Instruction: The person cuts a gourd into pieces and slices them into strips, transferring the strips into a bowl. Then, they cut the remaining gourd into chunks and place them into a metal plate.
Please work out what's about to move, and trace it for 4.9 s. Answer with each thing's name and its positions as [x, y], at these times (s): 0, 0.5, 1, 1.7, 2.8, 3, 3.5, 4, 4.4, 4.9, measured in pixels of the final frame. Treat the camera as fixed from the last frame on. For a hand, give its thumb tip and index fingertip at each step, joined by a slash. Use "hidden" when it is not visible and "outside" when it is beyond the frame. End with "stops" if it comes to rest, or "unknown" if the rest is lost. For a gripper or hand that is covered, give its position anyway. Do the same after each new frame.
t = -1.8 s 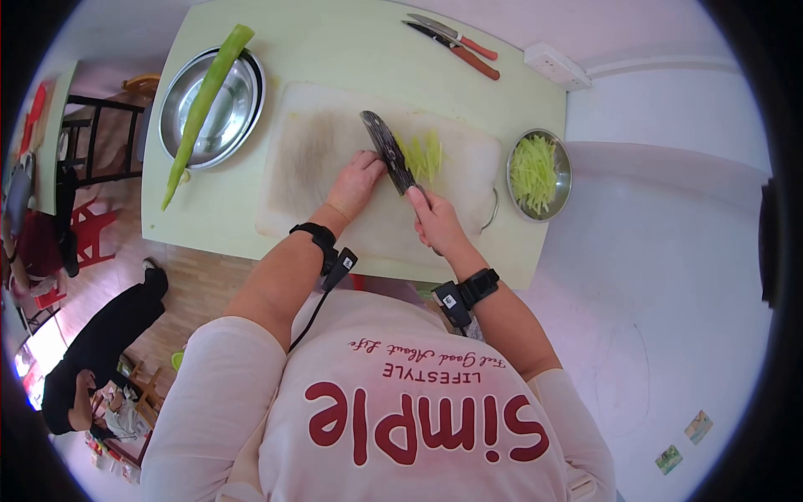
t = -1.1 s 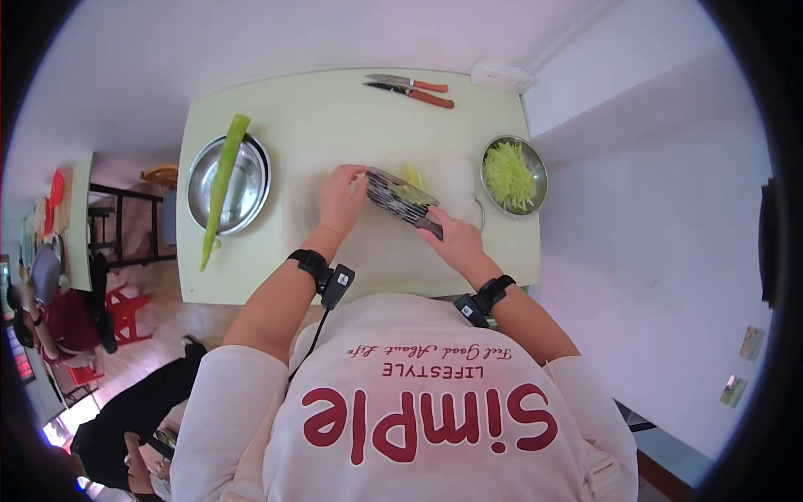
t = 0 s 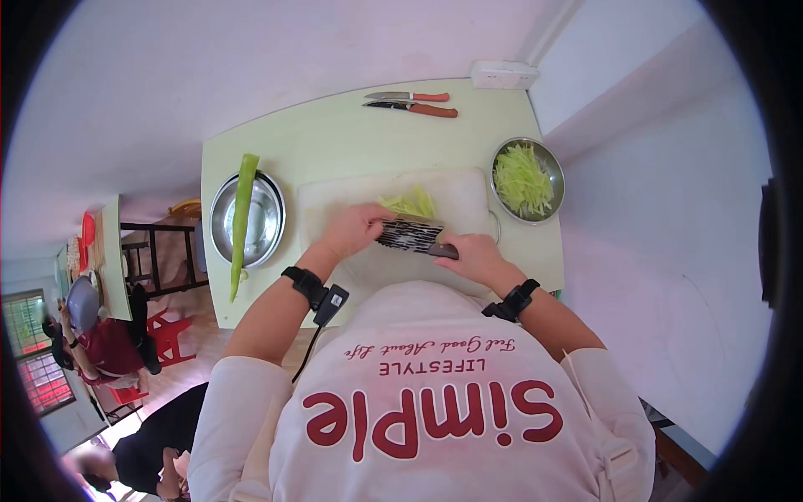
patterned cleaver: [412, 236] [444, 241] [472, 214] [422, 230] [570, 184] [582, 192] [606, 175] [606, 196] [548, 161] [429, 217]
bunch of gourd strips: [412, 203] [412, 203] [412, 203] [398, 216] [539, 161] [528, 168] [527, 167] [524, 179] stops
left hand: [377, 221]/[389, 213] [370, 204]/[378, 191] [386, 223]/[375, 212] [394, 214]/[373, 206] [565, 204]/[575, 174] [547, 202]/[547, 173] [544, 213]/[550, 180] [553, 175]/[547, 170] [443, 149]/[441, 144] [250, 236]/[226, 228]
right hand: [437, 263]/[444, 248] [466, 274]/[467, 258] [492, 233]/[473, 245] [444, 239]/[431, 258] [579, 210]/[562, 215] [592, 223]/[574, 226] [606, 210]/[589, 208] [609, 227]/[592, 226] [562, 202]/[553, 200] [458, 260]/[461, 243]

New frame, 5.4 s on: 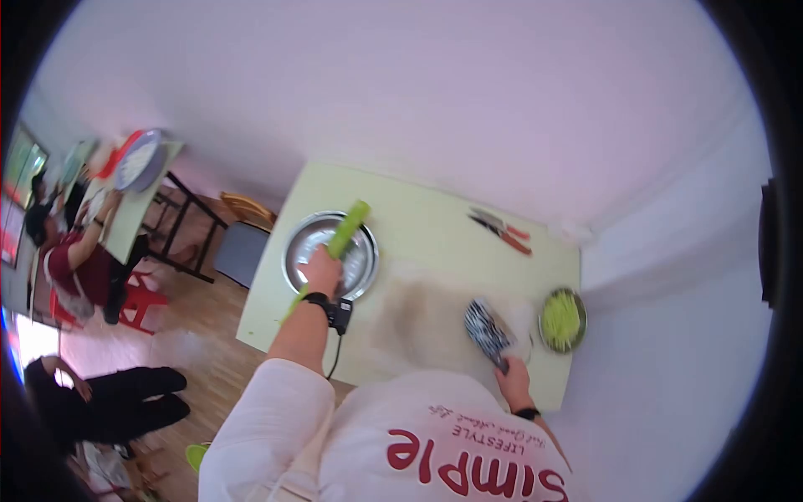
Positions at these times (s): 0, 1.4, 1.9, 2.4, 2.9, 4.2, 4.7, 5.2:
patterned cleaver: [487, 330] [503, 323] [495, 310] [489, 312] [490, 306] [490, 308] [540, 322] [511, 320]
long tapered green gourd: [330, 254] [429, 322] [439, 324] [443, 323] [442, 323] [427, 328] [453, 340] [451, 336]
left hand: [336, 261]/[326, 252] [413, 332]/[417, 314] [422, 339]/[424, 322] [423, 336]/[421, 321] [423, 337]/[421, 322] [412, 338]/[416, 323] [442, 350]/[447, 335] [445, 344]/[449, 330]
right hand: [495, 370]/[503, 361] [504, 350]/[504, 352] [501, 342]/[501, 344] [491, 342]/[496, 342] [493, 335]/[494, 340] [497, 337]/[495, 343] [541, 358]/[532, 360] [516, 351]/[509, 361]

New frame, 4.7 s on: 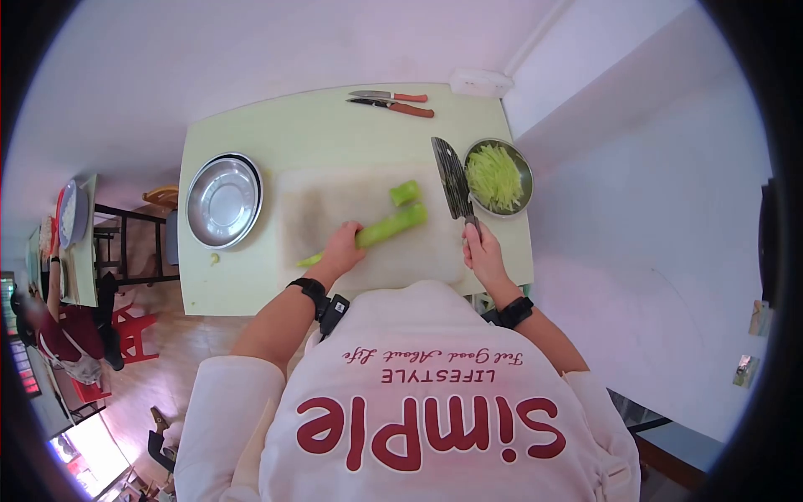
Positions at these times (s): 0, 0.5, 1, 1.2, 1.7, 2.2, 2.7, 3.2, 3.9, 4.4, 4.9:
patterned cleaver: [453, 182] [414, 190] [397, 195] [395, 194] [396, 195] [394, 195] [395, 204] [446, 182] [422, 208] [403, 218] [403, 218]
long tapered green gourd: [370, 235] [364, 232] [368, 229] [367, 230] [367, 229] [367, 230] [363, 234] [371, 245] [385, 243] stops
left hand: [361, 249]/[361, 231] [361, 242]/[359, 226] [364, 241]/[360, 225] [364, 242]/[359, 225] [366, 242]/[360, 226] [365, 243]/[360, 225] [365, 243]/[359, 226] [378, 252]/[378, 237] [382, 252]/[378, 236] [364, 260]/[360, 249] [365, 260]/[360, 250]
right hand: [468, 225]/[462, 231] [433, 225]/[432, 239] [410, 231]/[416, 242] [408, 229]/[416, 238] [410, 228]/[418, 238] [407, 229]/[416, 237] [405, 234]/[415, 242] [457, 224]/[453, 235] [445, 246]/[444, 259] [419, 255]/[426, 263] [417, 253]/[425, 259]

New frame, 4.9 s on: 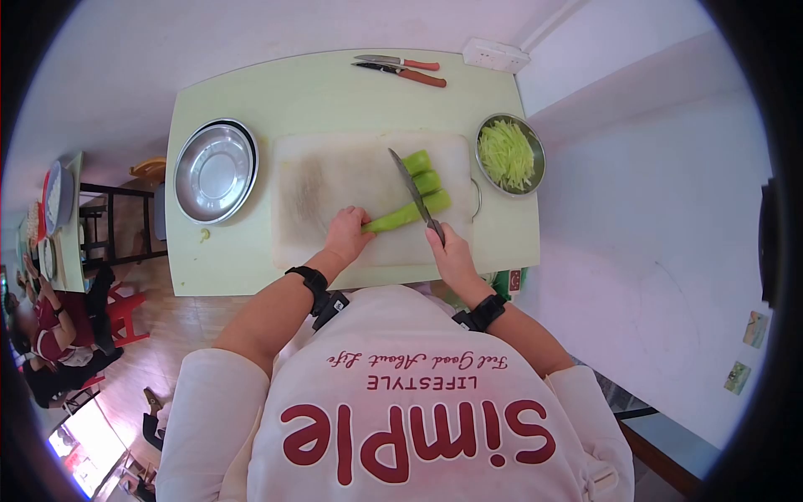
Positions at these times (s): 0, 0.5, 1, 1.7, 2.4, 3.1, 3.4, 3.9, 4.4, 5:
patterned cleaver: [414, 192] [415, 193] [440, 155] [489, 180] [434, 184] [417, 194] [416, 194] [413, 196] [413, 187] [369, 195]
long tapered green gourd: [390, 221] [388, 224] [359, 231] [406, 227] [399, 221] [397, 221] [398, 221] [394, 225] [391, 221] [366, 204]
left hand: [369, 235]/[364, 224] [372, 234]/[368, 223] [354, 242]/[347, 230] [401, 240]/[396, 226] [399, 231]/[393, 217] [366, 236]/[364, 226] [367, 236]/[363, 230] [369, 237]/[364, 231] [365, 236]/[364, 231] [347, 224]/[343, 220]
right hand: [428, 231]/[436, 237] [429, 232]/[432, 232] [463, 199]/[458, 213] [495, 223]/[487, 235] [453, 230]/[452, 241] [433, 236]/[439, 241] [432, 234]/[438, 240] [428, 230]/[434, 232] [432, 224]/[436, 231] [396, 227]/[404, 227]

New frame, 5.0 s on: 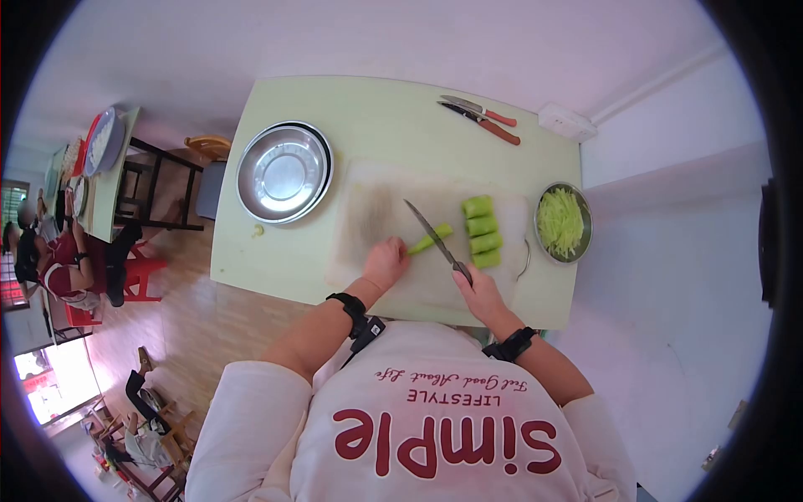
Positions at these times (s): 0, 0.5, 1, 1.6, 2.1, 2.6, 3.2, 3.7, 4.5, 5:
patterned cleaver: [435, 237] [432, 237] [430, 236] [570, 255] [566, 272] [569, 275] [573, 278] [533, 237] [545, 245] [590, 265]
thick green gourd chunk: [477, 206] [477, 206] [477, 206] [485, 202] [455, 190] [256, 168] stops
thick green gourd chunk: [482, 225] [482, 225] [482, 225] [489, 224] [469, 205] [297, 181] [299, 161] stops
medium green gourd chunk: [486, 242] [486, 242] [486, 242] [486, 242] [486, 242] [486, 242] [492, 224] [369, 199] [267, 174] [267, 174]
left hand: [404, 257]/[401, 252] [405, 255]/[400, 252] [403, 254]/[399, 250] [478, 232]/[495, 209] [457, 217]/[464, 189] [308, 185]/[293, 161] [485, 251]/[499, 226] [372, 209]/[360, 187] [416, 213]/[423, 197] [480, 244]/[479, 241]
right hand: [455, 274]/[459, 274] [450, 273]/[457, 275] [448, 267]/[454, 270] [567, 294]/[552, 303] [567, 310]/[553, 318] unknown

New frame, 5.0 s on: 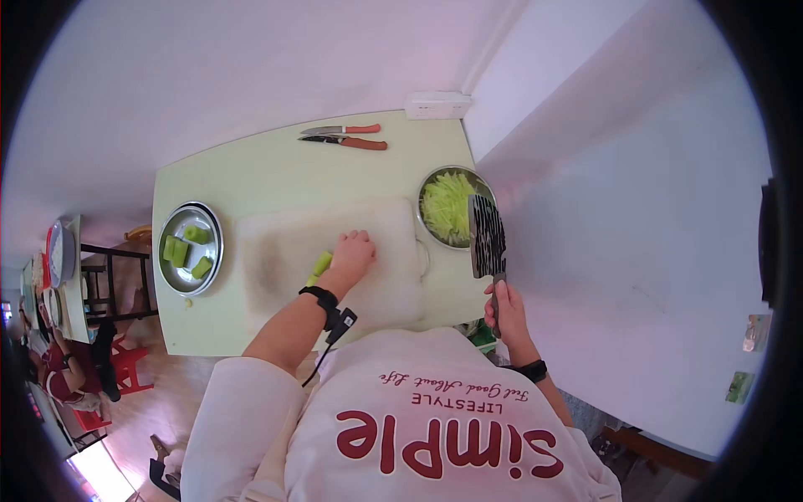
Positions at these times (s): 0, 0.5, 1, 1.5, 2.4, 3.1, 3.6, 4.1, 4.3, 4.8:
patterned cleaver: [488, 241] [522, 226] [485, 220] [516, 224] [323, 289] [312, 259] [300, 249] [296, 241] [296, 240] [290, 245]
long tapered green gourd: [311, 280] [311, 280] [311, 280] [311, 280] [269, 294] [294, 268] [294, 261] [289, 257] stops
left hand: [371, 258]/[369, 256] [404, 234]/[400, 224] [363, 277]/[357, 277] [461, 234]/[460, 224] [272, 300]/[269, 290] [292, 275]/[295, 263] [289, 267]/[292, 259] stops
right hand: [500, 281]/[488, 294] [533, 263]/[520, 276] [507, 251]/[498, 267] [532, 257]/[522, 271] [351, 310]/[362, 312] [331, 287]/[343, 298] [322, 269]/[332, 280] [318, 261]/[326, 268] [317, 264]/[322, 266] [306, 267]/[314, 258]

